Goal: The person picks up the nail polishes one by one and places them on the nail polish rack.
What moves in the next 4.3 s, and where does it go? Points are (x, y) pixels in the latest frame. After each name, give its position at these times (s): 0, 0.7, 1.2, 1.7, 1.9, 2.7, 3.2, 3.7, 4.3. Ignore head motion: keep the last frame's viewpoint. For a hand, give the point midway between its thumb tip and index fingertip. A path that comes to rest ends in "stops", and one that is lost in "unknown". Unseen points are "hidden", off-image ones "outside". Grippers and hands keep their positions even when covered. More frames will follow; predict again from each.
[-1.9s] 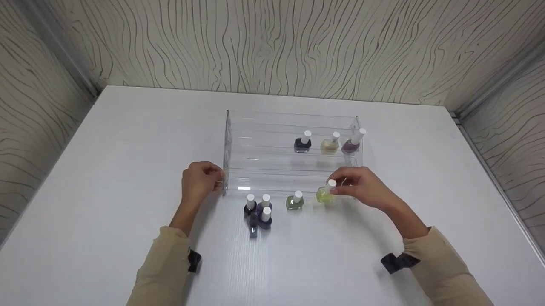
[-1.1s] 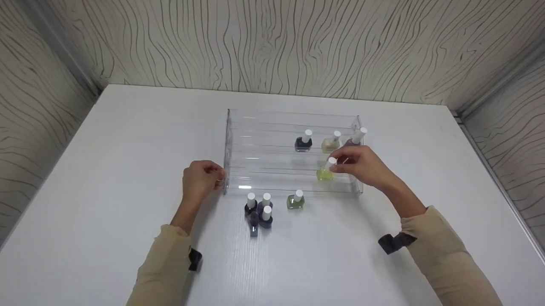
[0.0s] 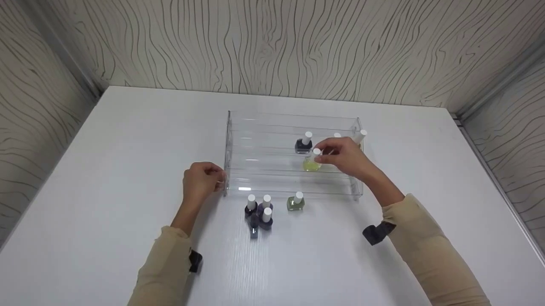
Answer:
right hand: (321, 163) (316, 165) (312, 166) (311, 168) (311, 168) (314, 169) (322, 172) (324, 183) (318, 196)

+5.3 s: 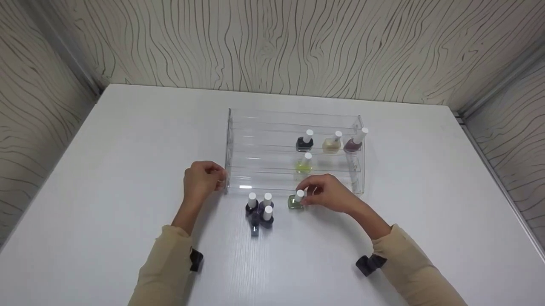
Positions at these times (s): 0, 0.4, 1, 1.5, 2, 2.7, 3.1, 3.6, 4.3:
olive green nail polish bottle: (296, 201) (296, 200) (297, 200) (296, 201) (297, 201) (300, 200) (308, 191) (319, 179) (335, 162)
right hand: (306, 204) (305, 205) (304, 205) (305, 205) (305, 205) (308, 202) (316, 195) (329, 182) (344, 166)

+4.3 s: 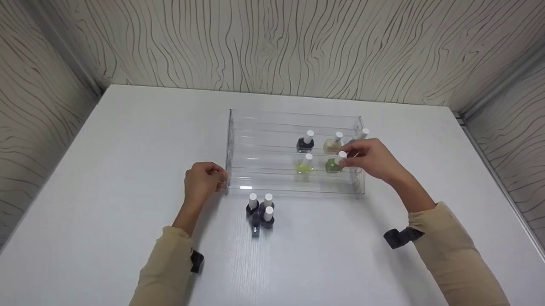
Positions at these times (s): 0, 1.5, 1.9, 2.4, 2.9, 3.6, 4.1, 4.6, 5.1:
right hand: (345, 166) (341, 168) (341, 169) (342, 169) (347, 170) (347, 179) (334, 188) (318, 195) (302, 202)

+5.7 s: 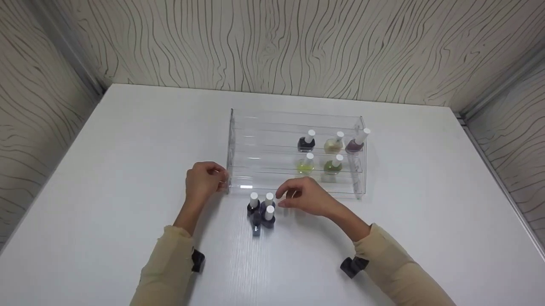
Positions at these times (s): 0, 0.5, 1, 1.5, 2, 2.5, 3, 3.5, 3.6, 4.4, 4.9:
purple nail polish bottle: (267, 202) (267, 202) (267, 202) (273, 203) (277, 203) (278, 204) (281, 205) (288, 201) (292, 200) (325, 183) (342, 177)
right hand: (284, 208) (277, 210) (277, 209) (281, 210) (284, 210) (285, 211) (288, 211) (296, 208) (299, 206) (333, 189) (349, 182)

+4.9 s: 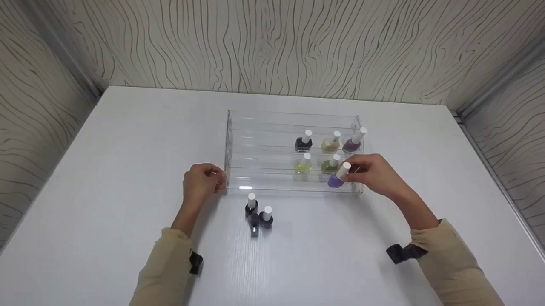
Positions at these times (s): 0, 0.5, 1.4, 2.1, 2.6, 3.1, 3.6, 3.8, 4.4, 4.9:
purple nail polish bottle: (339, 177) (351, 164) stops
right hand: (346, 181) (359, 169) (361, 165) (361, 168) (362, 168) (367, 171) (365, 179) (361, 183) (341, 192) (321, 200)

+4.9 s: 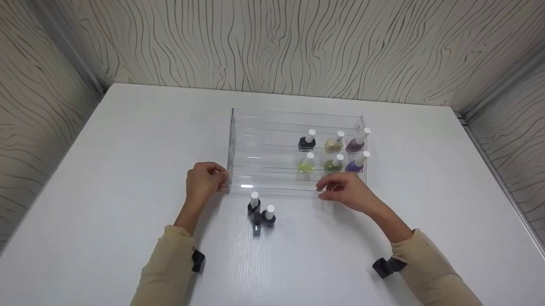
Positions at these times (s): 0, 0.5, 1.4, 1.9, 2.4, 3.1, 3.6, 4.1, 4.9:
dark navy nail polish bottle: (269, 217) (269, 217) (269, 217) (269, 216) (270, 216) (270, 215) (278, 203) (298, 183) (309, 177)
right hand: (324, 200) (304, 207) (277, 222) (277, 222) (277, 222) (278, 222) (285, 210) (305, 190) (317, 182)

